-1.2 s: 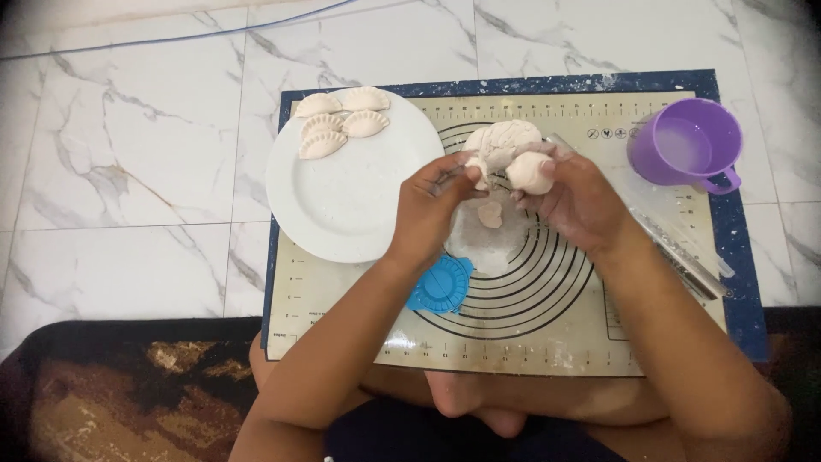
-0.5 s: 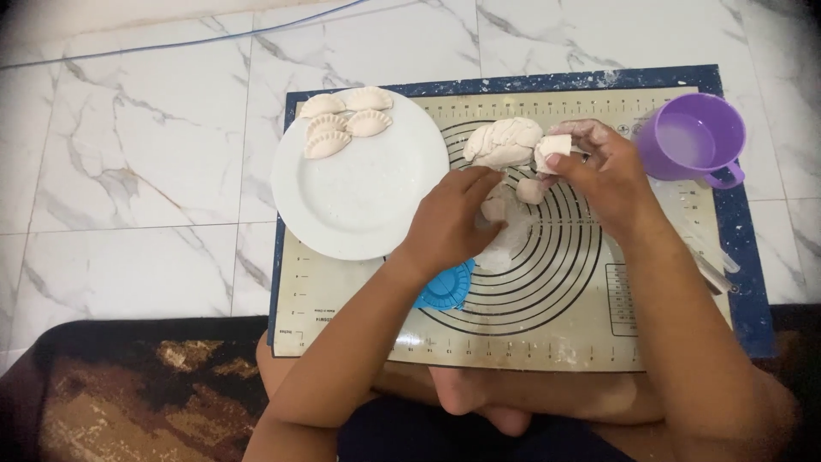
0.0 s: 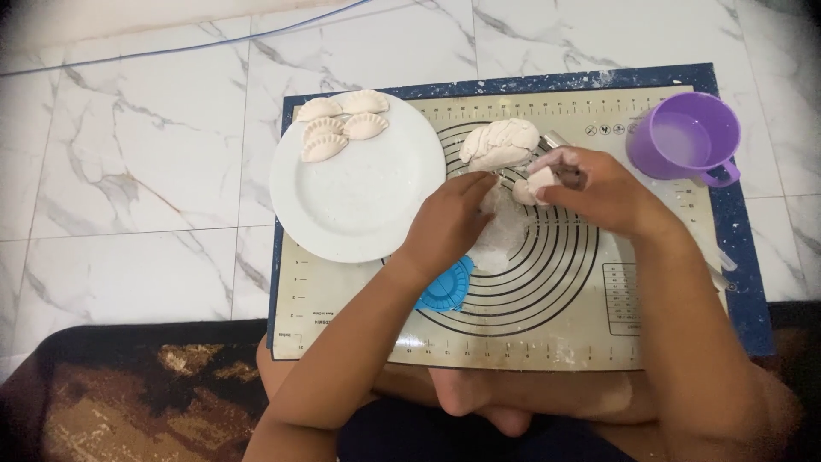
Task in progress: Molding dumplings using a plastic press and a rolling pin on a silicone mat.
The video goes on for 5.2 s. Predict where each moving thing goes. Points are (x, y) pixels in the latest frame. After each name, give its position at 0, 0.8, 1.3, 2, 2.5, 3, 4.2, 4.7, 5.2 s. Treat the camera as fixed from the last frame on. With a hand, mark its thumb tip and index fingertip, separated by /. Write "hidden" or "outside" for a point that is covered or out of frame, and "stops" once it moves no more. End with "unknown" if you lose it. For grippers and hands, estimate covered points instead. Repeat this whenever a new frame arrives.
large dough ball: (543, 184) (535, 176) (552, 176) (554, 183) (554, 195) (557, 190) (562, 185) (570, 186) (566, 172)
left hand: (485, 218)/(497, 177) (506, 204)/(493, 165) (483, 182)/(474, 164) (478, 178)/(476, 163) stops
right hand: (542, 195)/(534, 172) (550, 168)/(528, 152) (550, 151)/(534, 167) (553, 152)/(534, 163) (559, 140)/(549, 187) (561, 135)/(544, 182) (557, 143)/(555, 186) (572, 138)/(565, 179) (569, 131)/(559, 159)

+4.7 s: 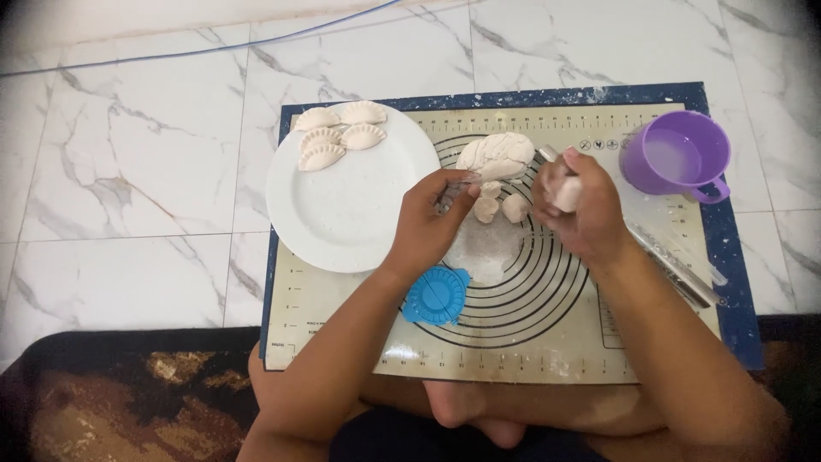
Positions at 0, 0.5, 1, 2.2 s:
right hand: (567, 147)/(561, 188) (565, 139)/(554, 167) (572, 141)/(573, 189) (569, 141)/(564, 173)

